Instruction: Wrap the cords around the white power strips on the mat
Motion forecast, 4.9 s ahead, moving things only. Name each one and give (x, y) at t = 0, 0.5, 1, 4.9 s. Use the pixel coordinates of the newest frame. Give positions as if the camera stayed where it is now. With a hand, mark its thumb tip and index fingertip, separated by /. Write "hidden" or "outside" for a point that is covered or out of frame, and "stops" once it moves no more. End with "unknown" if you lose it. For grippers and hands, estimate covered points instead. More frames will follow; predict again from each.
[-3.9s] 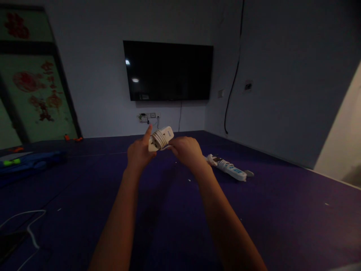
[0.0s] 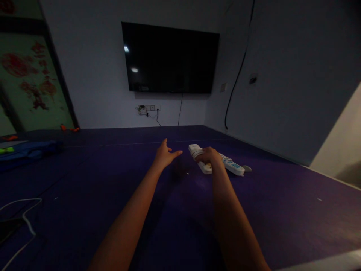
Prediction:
white power strip with cord: (200, 158) (206, 162) (211, 166) (214, 168)
left hand: (182, 152)/(166, 139) (177, 147)/(163, 135) (178, 149)/(165, 136) (171, 121)/(178, 132)

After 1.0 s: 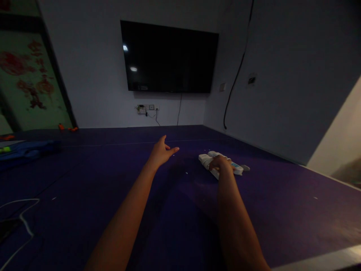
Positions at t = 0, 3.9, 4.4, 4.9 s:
left hand: (178, 148)/(165, 136) (171, 121)/(178, 132) unknown
right hand: (208, 170)/(214, 161) (161, 145)/(151, 143) unknown

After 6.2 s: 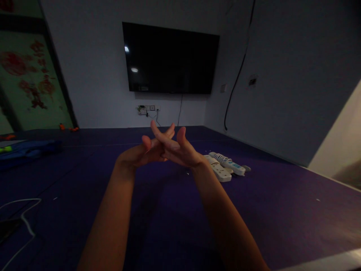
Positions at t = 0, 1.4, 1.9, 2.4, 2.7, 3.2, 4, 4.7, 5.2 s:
left hand: (154, 133)/(181, 140) (164, 122)/(179, 121) (163, 119)/(182, 123) (164, 119)/(183, 122) (162, 117)/(172, 114) (155, 113)/(181, 126) (145, 112)/(174, 126) (156, 116)/(170, 126) (116, 133)/(113, 136)

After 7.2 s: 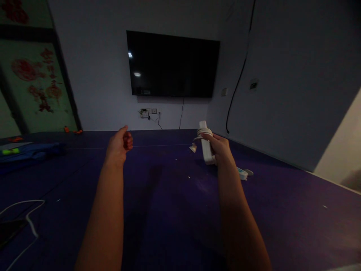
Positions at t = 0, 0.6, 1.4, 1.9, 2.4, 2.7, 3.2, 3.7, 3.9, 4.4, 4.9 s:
white power strip with cord: (206, 144) (172, 146) (172, 148) (172, 145) (162, 148) (151, 142) (137, 134) (149, 136) (153, 139) (169, 156) (139, 138)
left hand: (129, 126)/(129, 137) (156, 138)/(151, 138) (167, 135)/(151, 131) unknown
right hand: (202, 135)/(203, 136) (174, 132)/(166, 139) unknown

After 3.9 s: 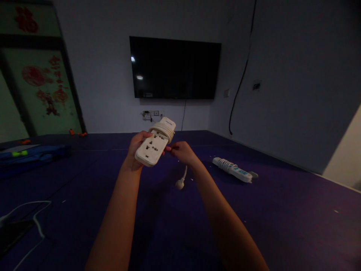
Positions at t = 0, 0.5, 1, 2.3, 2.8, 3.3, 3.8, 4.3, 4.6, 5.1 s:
white power strip with cord: (156, 141) (170, 159) (141, 140) (143, 141) (150, 146) (154, 150) (152, 150) (132, 133) (138, 134) (146, 143)
left hand: (152, 136)/(166, 133) (172, 157)/(184, 144) (136, 135)/(147, 129) (139, 137)/(156, 137) (148, 146)/(159, 129) (153, 152)/(157, 126) (154, 147)/(161, 130) (126, 130)/(139, 118) (132, 130)/(147, 123) (143, 141)/(155, 127)
right hand: (168, 151)/(167, 155) (187, 144)/(184, 146) (198, 139)/(199, 143) (178, 151)/(179, 132) (163, 170)/(169, 174) (170, 146)/(170, 152) (193, 130)/(187, 138) (184, 146)/(182, 144) (168, 153)/(178, 144) (169, 145)/(174, 126)

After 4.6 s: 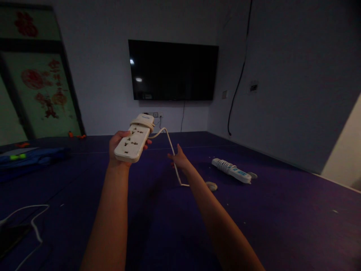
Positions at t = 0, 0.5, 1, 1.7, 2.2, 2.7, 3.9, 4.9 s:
white power strip with cord: (136, 137) (145, 146) (154, 164) (142, 157) (111, 133) (123, 138) (145, 158) (140, 142)
left hand: (130, 133)/(145, 126) (141, 144)/(154, 129) (149, 166)/(167, 140) (145, 153)/(152, 137) (103, 129)/(111, 115) (117, 135)/(129, 123) (147, 153)/(153, 133) (135, 137)/(144, 119)
right hand: (167, 155)/(177, 145) (168, 147)/(172, 128) (173, 147)/(169, 136) (192, 134)/(192, 130) (172, 159)/(171, 157) (167, 151)/(168, 138) (184, 135)/(184, 137) (178, 146)/(180, 128)

